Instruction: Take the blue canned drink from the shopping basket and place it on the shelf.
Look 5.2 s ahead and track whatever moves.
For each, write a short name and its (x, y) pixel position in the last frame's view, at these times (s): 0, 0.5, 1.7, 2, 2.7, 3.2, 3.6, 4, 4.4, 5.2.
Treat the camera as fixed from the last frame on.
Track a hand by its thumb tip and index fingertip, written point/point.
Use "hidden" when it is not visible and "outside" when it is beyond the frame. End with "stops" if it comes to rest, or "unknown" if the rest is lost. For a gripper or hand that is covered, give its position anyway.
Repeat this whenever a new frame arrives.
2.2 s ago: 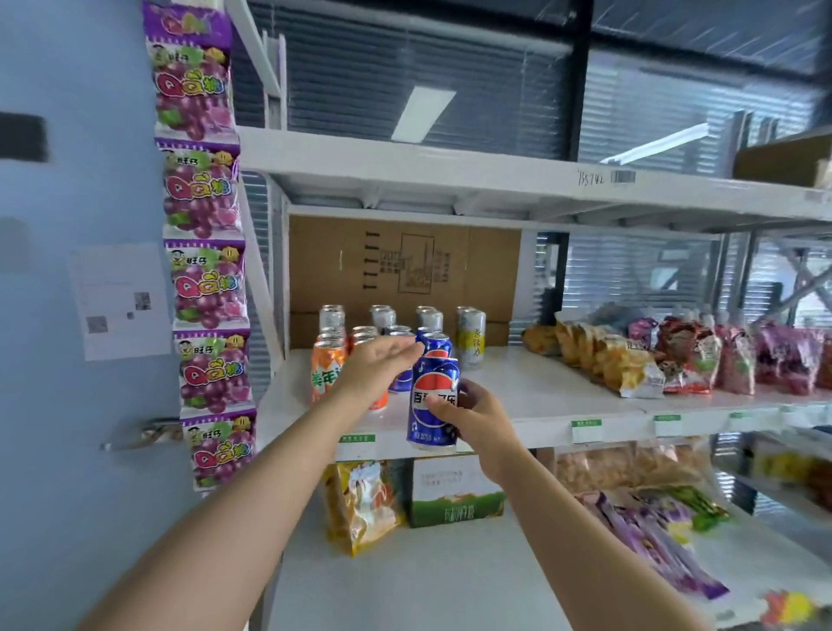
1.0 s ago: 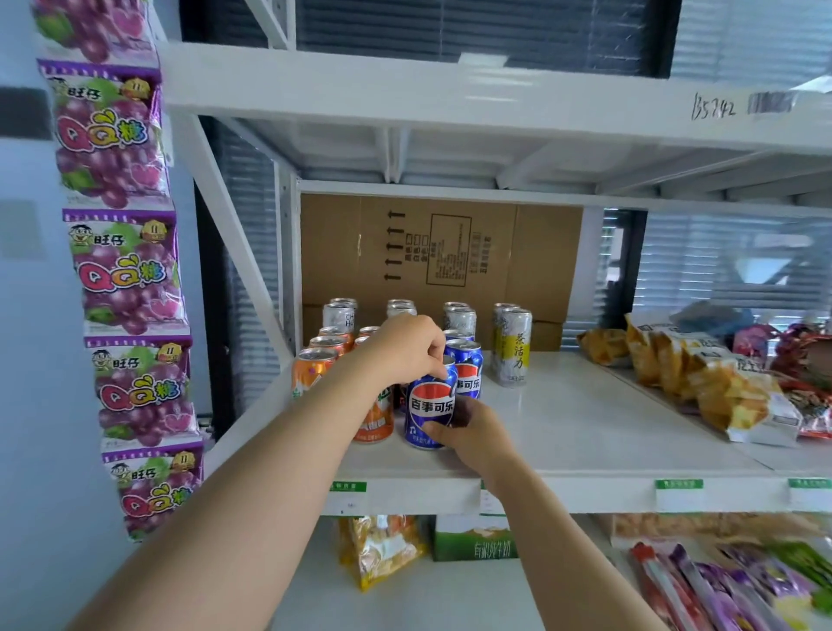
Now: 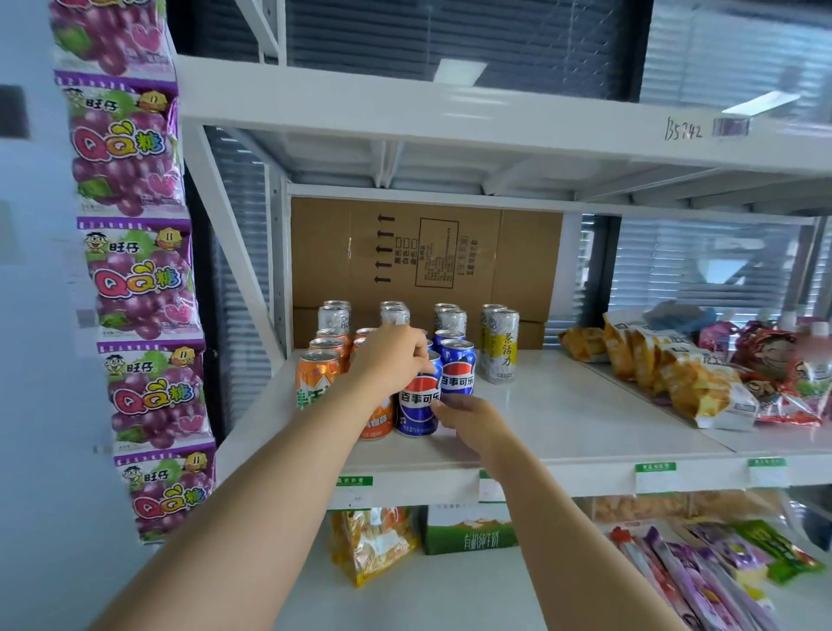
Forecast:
left hand: (432, 363)/(419, 365) (381, 353)/(373, 343) unknown
right hand: (431, 405)/(434, 402) (482, 410)/(473, 417) unknown

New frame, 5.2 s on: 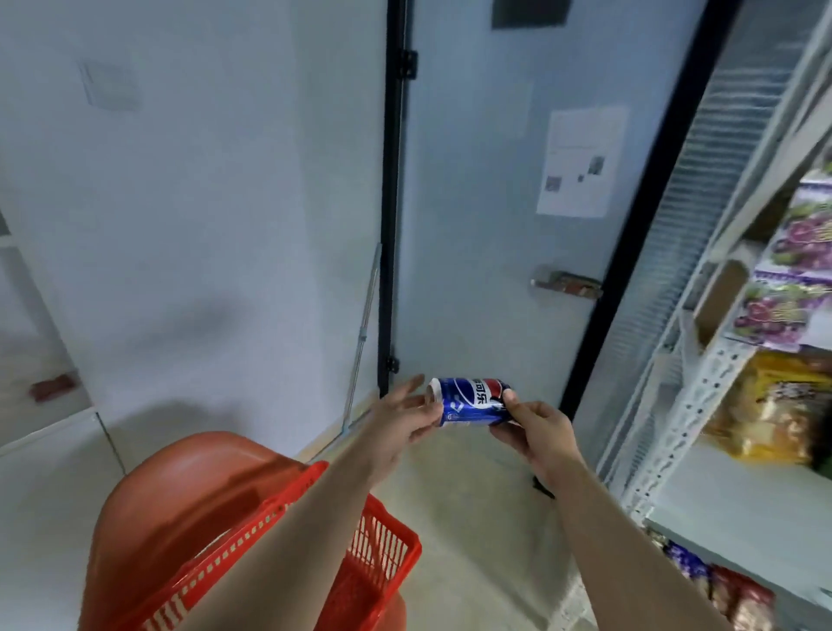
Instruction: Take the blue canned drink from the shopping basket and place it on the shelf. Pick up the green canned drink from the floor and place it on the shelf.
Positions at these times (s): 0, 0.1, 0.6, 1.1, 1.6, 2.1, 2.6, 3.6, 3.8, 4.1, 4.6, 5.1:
blue Pepsi can: (469, 401) (528, 395) outside outside outside outside outside outside outside outside outside outside
left hand: (443, 410)/(426, 378) (499, 402)/(493, 373) outside outside outside outside outside outside outside outside outside outside
right hand: (505, 395)/(506, 411) (563, 391)/(565, 411) outside outside outside outside outside outside outside outside outside outside

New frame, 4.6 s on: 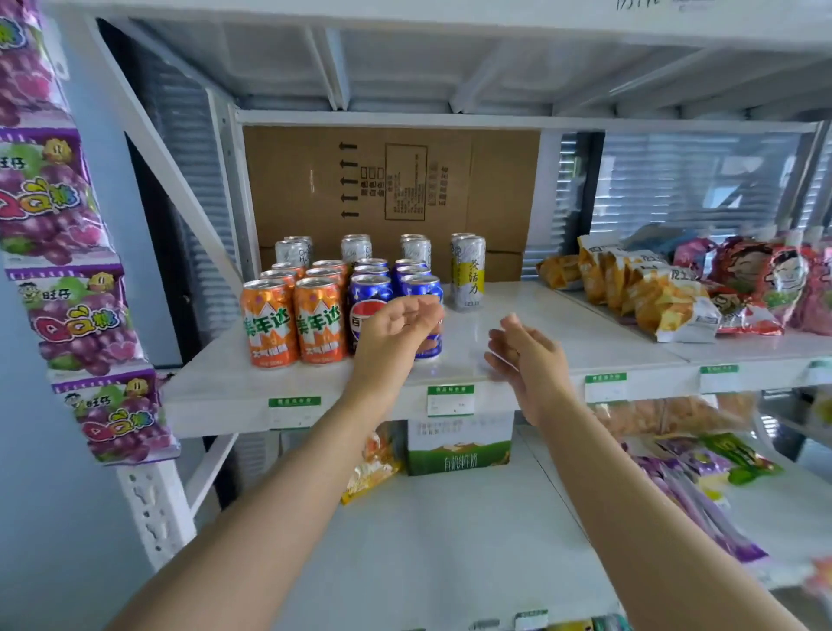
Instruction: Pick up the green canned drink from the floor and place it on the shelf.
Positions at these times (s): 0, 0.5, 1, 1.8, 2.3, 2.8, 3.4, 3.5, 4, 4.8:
green 7UP can: hidden outside outside outside outside outside outside outside (559, 561) (513, 324)
left hand: (437, 305)/(434, 306) (493, 475)/(498, 477) outside outside outside outside outside outside (538, 573)/(526, 550) (515, 342)/(518, 329)
right hand: (506, 318)/(496, 329) (556, 465)/(546, 473) outside outside outside outside outside outside (590, 534)/(579, 544) (528, 265)/(516, 241)

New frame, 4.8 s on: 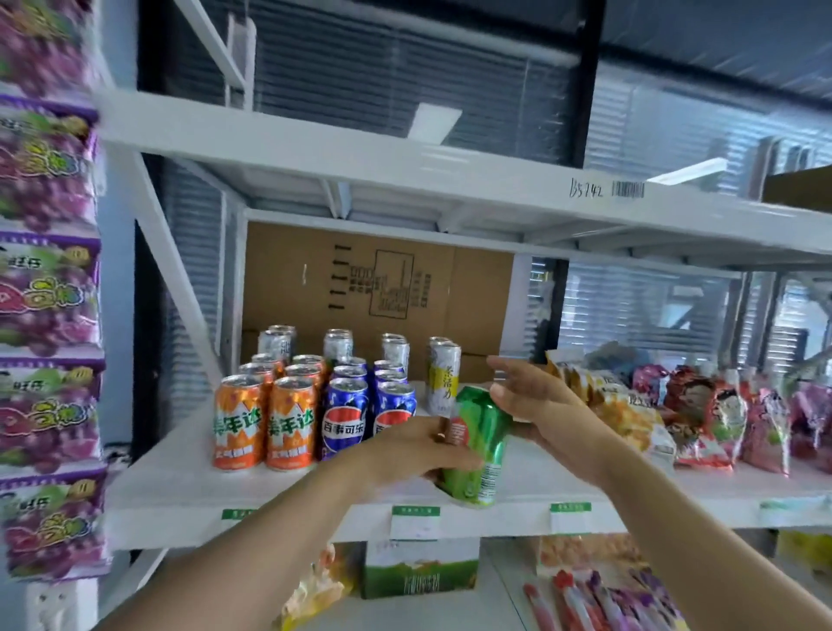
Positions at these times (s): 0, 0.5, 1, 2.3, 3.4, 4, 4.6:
green 7UP can: (476, 445) (468, 442) (463, 444) (422, 401) (420, 401) (422, 398) (416, 390)
left hand: (477, 463)/(481, 448) (495, 461)/(462, 433) (463, 415)/(468, 405) (425, 374)/(428, 368) (425, 374)/(428, 368) (433, 367)/(433, 358) (536, 434)/(542, 425)
right hand: (492, 390)/(482, 367) (493, 419)/(488, 409) (454, 469)/(475, 427) (431, 414)/(439, 422) (430, 415)/(432, 419) (440, 410)/(432, 417) (609, 465)/(580, 465)

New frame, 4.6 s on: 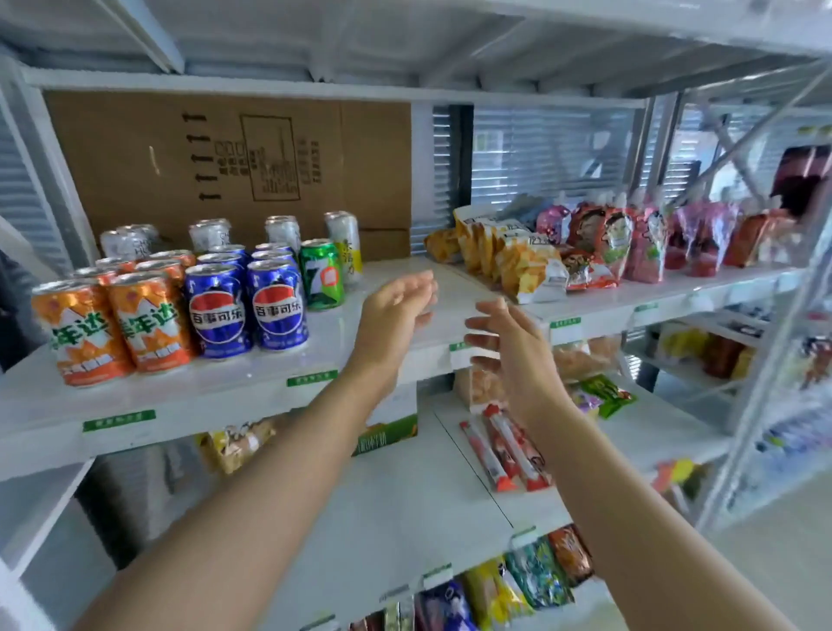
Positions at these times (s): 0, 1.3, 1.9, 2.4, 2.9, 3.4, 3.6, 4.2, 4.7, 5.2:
green 7UP can: hidden outside outside outside outside (526, 522) (522, 455) (429, 303) (377, 311) (380, 301)
left hand: (425, 286)/(433, 277) outside outside outside outside (521, 526)/(505, 525) (520, 459)/(500, 455) (422, 299)/(431, 246) (371, 292)/(381, 255) (370, 276)/(365, 267)
right hand: (496, 301)/(472, 308) outside outside outside outside (541, 524)/(552, 532) (539, 459)/(534, 462) (446, 309)/(447, 307) (386, 317)/(388, 305) (376, 324)/(388, 290)

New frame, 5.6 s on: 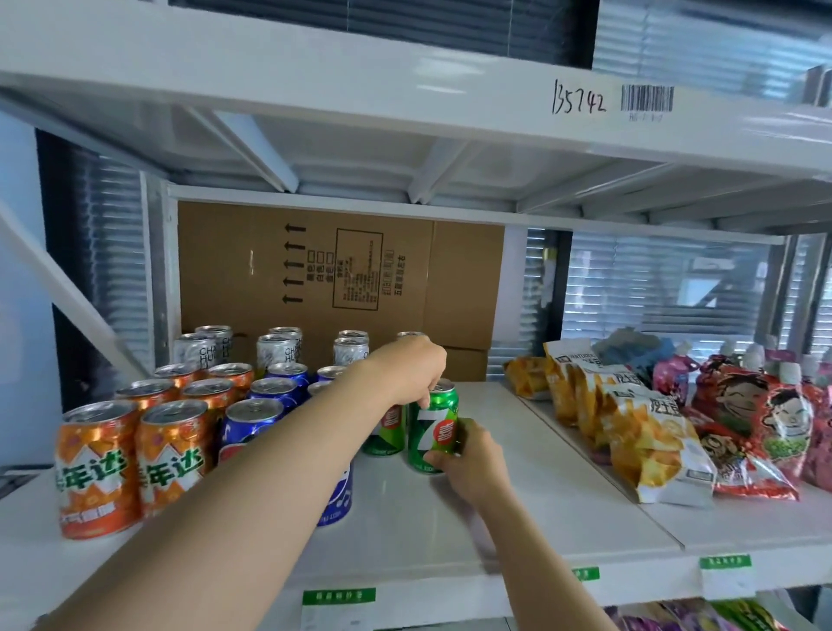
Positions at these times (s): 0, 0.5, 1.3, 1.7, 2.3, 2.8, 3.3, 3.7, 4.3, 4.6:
green 7UP can: (433, 427) (428, 415) (428, 410) (426, 406) (426, 406) hidden hidden hidden hidden hidden
left hand: (429, 398)/(414, 384) (422, 386)/(409, 383) (434, 379)/(421, 381) (515, 400)/(522, 404) outside outside outside outside outside outside
right hand: (425, 454)/(441, 428) (423, 440)/(439, 426) (457, 415)/(449, 431) (591, 431)/(571, 442) outside outside outside outside outside outside

